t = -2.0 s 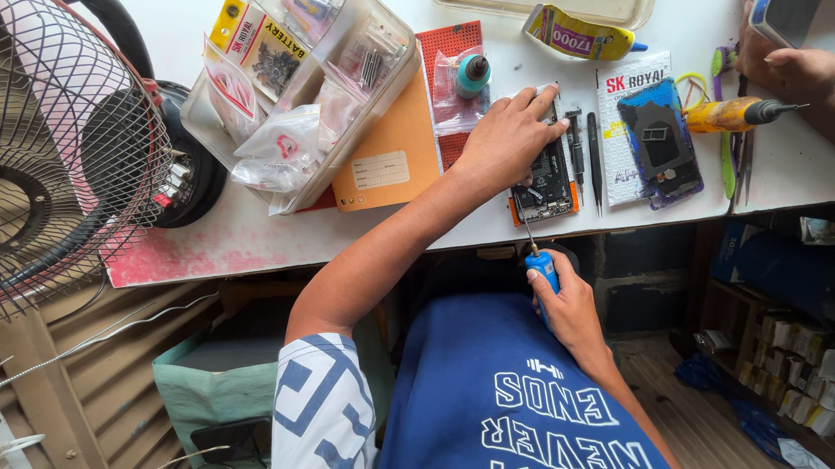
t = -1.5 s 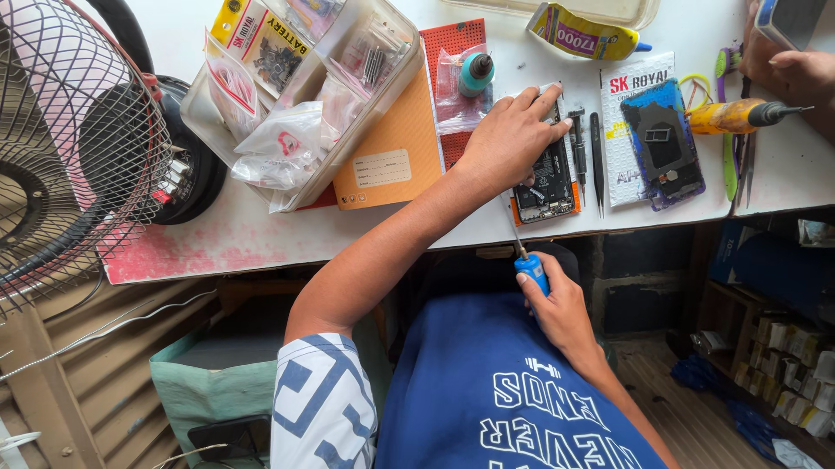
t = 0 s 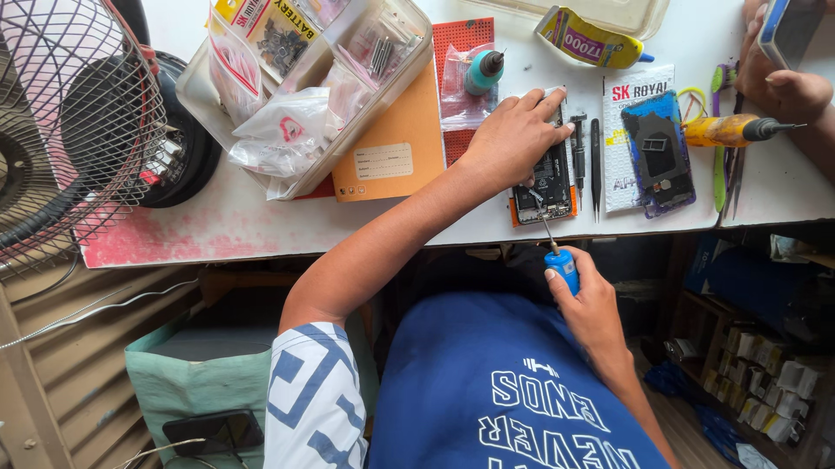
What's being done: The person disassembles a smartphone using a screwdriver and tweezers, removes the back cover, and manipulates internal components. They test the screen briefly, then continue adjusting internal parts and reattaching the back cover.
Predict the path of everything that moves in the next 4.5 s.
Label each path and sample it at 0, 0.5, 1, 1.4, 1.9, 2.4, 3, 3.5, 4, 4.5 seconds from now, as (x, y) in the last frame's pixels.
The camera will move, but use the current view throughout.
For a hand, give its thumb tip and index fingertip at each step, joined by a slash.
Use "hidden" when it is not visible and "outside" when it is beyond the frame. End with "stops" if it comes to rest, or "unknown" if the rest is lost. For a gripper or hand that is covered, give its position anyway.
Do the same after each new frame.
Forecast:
blue electric rotary tool with thin metal tip: (562, 272) (559, 301) (570, 331) (573, 330) (558, 313) (623, 253) (620, 212) (615, 211) stops
left hand: (526, 183)/(574, 127) (561, 235)/(569, 232) (589, 276)/(592, 285) (592, 276)/(593, 281) (567, 261)/(570, 263) (535, 230)/(531, 162) (528, 227)/(522, 158) unknown
right hand: (549, 273)/(558, 254) (566, 299)/(545, 271) (606, 257)/(598, 249) (614, 242)/(604, 240) (595, 269)/(582, 254) (612, 268)/(616, 228) (609, 229)/(611, 190) (606, 228)/(609, 189) unknown

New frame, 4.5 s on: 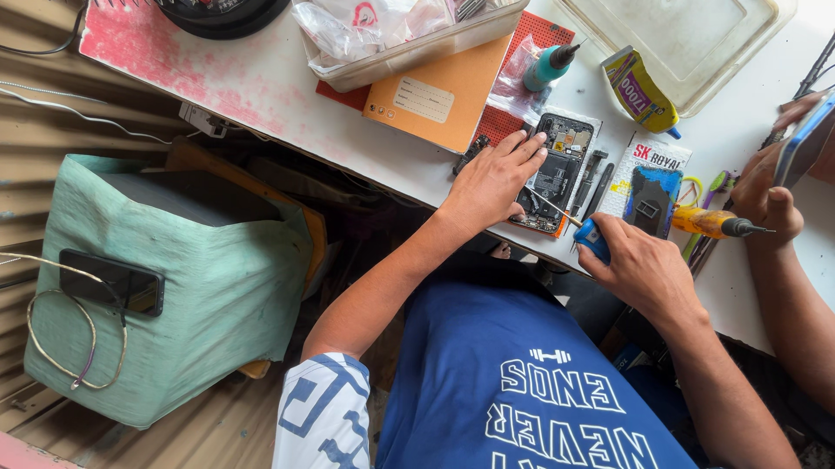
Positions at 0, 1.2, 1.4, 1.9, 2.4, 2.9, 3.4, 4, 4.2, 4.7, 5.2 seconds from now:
blue electric rotary tool with thin metal tip: (595, 240) (536, 273) (527, 270) stops
opened smartphone with exposed internals: (552, 173) (552, 173) (548, 172) (559, 167) (564, 164) stops
left hand: (517, 215)/(543, 150) (519, 211)/(549, 142) (510, 213)/(551, 141) (514, 217)/(557, 140) (525, 220)/(561, 139) (523, 219)/(559, 141) (525, 221)/(559, 140) (534, 219)/(540, 193) (538, 224)/(545, 197) stops
right hand: (581, 249)/(598, 221) (527, 269)/(546, 259) (518, 265)/(537, 258) (520, 263)/(537, 261) (516, 267)/(536, 261) stops

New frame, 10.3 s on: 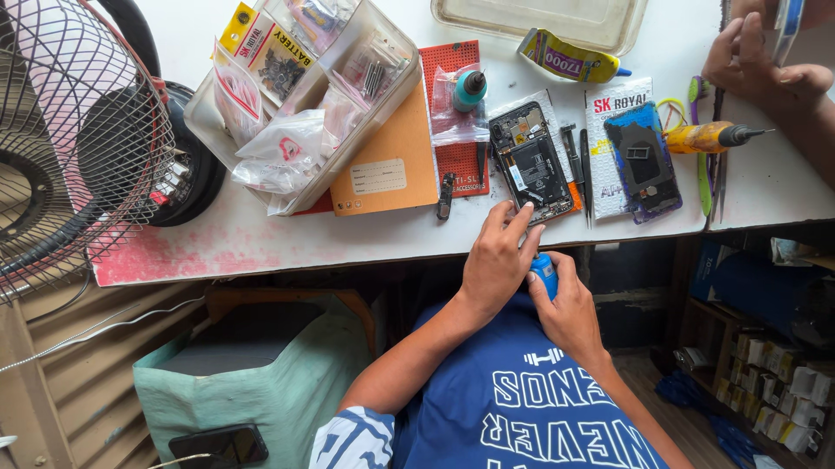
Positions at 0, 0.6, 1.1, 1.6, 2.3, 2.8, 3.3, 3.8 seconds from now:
blue electric rotary tool with thin metal tip: (544, 275) (505, 325) (528, 342) (537, 343) (548, 314) (593, 306) (583, 299) (581, 299)
left hand: (539, 229)/(529, 202) (511, 259)/(521, 267) (552, 284)/(554, 293) (563, 289)/(566, 299) (559, 255)/(558, 249) (533, 192)/(565, 182) (530, 181)/(536, 181) (534, 182)/(530, 177)
right hand: (530, 274)/(542, 257) (534, 293)/(529, 269) (570, 263)/(559, 261) (737, 274)/(733, 273) (564, 307)/(546, 281) (583, 305)/(579, 283) (572, 297)/(568, 278) (570, 294)/(569, 279)

